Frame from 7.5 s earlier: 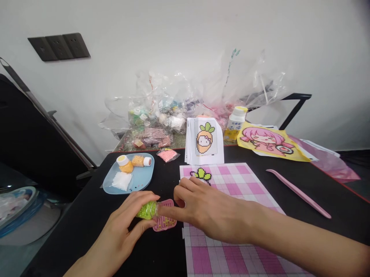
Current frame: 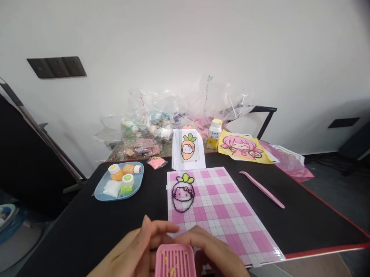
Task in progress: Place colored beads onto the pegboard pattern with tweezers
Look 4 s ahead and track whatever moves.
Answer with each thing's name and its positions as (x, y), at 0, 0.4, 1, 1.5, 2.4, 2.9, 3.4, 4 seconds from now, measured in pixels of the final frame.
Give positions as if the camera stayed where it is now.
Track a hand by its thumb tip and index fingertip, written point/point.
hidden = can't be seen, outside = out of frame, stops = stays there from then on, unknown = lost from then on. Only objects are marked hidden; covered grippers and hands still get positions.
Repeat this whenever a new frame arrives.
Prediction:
pink grooved bead tray: hidden (180, 266) (154, 211) (150, 212) (161, 221) (162, 226) (157, 219) (162, 231)
pink tweezers: (262, 189) (262, 189) (263, 189) (265, 189) (269, 188) (277, 188) (282, 187) (246, 195)

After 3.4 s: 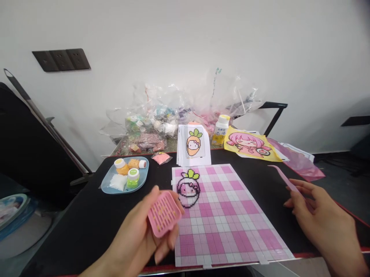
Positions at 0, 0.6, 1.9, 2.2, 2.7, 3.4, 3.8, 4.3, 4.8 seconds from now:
pink grooved bead tray: (164, 213) (169, 225) (153, 188) (165, 172) (168, 182) (168, 181) (166, 180) (166, 178) (165, 176)
pink tweezers: (291, 185) (255, 192) (249, 175) (205, 152) (193, 173) (193, 174) (194, 164) (198, 167) (205, 158)
left hand: (166, 192)/(184, 205) (165, 190)/(189, 215) (150, 175)/(165, 180) (160, 159)/(171, 160) (162, 168)/(177, 170) (161, 167)/(177, 168) (160, 167)/(176, 169) (163, 168)/(172, 168) (173, 177)/(167, 163)
right hand: (290, 192)/(288, 183) (259, 203)/(251, 189) (254, 191)/(240, 170) (205, 153)/(200, 152) (187, 175)/(186, 173) (186, 174)/(188, 173) (193, 165)/(193, 165) (194, 167)/(195, 167) (202, 158)/(203, 159)

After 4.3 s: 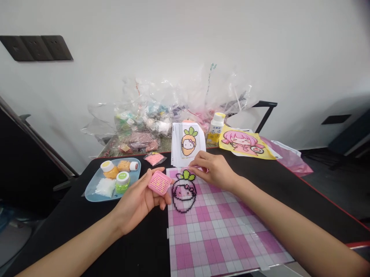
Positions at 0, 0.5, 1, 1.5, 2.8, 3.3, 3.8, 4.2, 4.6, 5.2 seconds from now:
pink tweezers: (194, 168) (201, 159) (193, 169) (194, 170) (195, 170) (189, 175) (189, 177) (192, 168) (194, 170) (193, 170)
left hand: (156, 171)/(166, 170) (168, 182)/(160, 164) (173, 190)/(163, 168) (172, 189)/(162, 171) (174, 194)/(164, 170) (176, 197)/(169, 173) (177, 198)/(169, 173) (175, 195)/(166, 172) stops
right hand: (190, 168)/(191, 168) (198, 159)/(199, 159) (189, 170)/(191, 169) (189, 171)/(192, 170) (190, 172)/(191, 171) (187, 176)/(184, 176) (186, 179)/(184, 178) (190, 169)/(192, 170) (190, 172)/(193, 171) (190, 173)/(192, 172)

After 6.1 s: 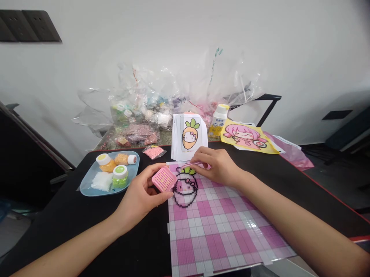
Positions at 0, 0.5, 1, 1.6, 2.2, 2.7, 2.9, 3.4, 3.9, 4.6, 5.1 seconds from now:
pink tweezers: (194, 162) (189, 172) (188, 173) (194, 160) (193, 162) (193, 163) (193, 163) (192, 164) (188, 173) (189, 172) (193, 163)
left hand: (175, 191)/(168, 168) (178, 196)/(171, 169) (179, 197)/(171, 169) (177, 194)/(169, 170) (177, 193)/(167, 169) (177, 194)/(168, 170) (177, 194)/(168, 169) (176, 195)/(168, 169) (177, 195)/(169, 169) (177, 194)/(169, 169) (176, 191)/(165, 168)
right hand: (191, 166)/(193, 165) (187, 174)/(184, 173) (186, 175)/(184, 174) (191, 162)/(192, 162) (190, 164)/(192, 164) (191, 164)/(192, 164) (190, 165)/(192, 165) (189, 166)/(189, 164) (187, 175)/(185, 174) (187, 174)/(186, 173) (190, 164)/(192, 164)

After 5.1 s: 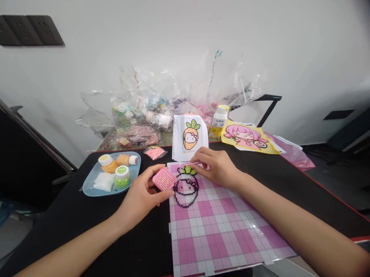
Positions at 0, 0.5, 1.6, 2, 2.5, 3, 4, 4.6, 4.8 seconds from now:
pink tweezers: (194, 163) (194, 163) (187, 174) (187, 176) (190, 169) (194, 163) (193, 165) (188, 171) (188, 171)
left hand: (177, 191)/(166, 168) (176, 190)/(166, 168) (176, 195)/(170, 169) (177, 194)/(170, 167) (177, 193)/(168, 168) (177, 192)/(167, 168) (177, 192)/(168, 168) (179, 196)/(173, 167) (179, 198)/(174, 167)
right hand: (191, 164)/(193, 165) (191, 165)/(193, 165) (187, 175)/(184, 174) (187, 177)/(183, 176) (189, 170)/(186, 170) (191, 165)/(193, 165) (191, 166)/(193, 166) (188, 171)/(185, 172) (187, 171)/(184, 171)

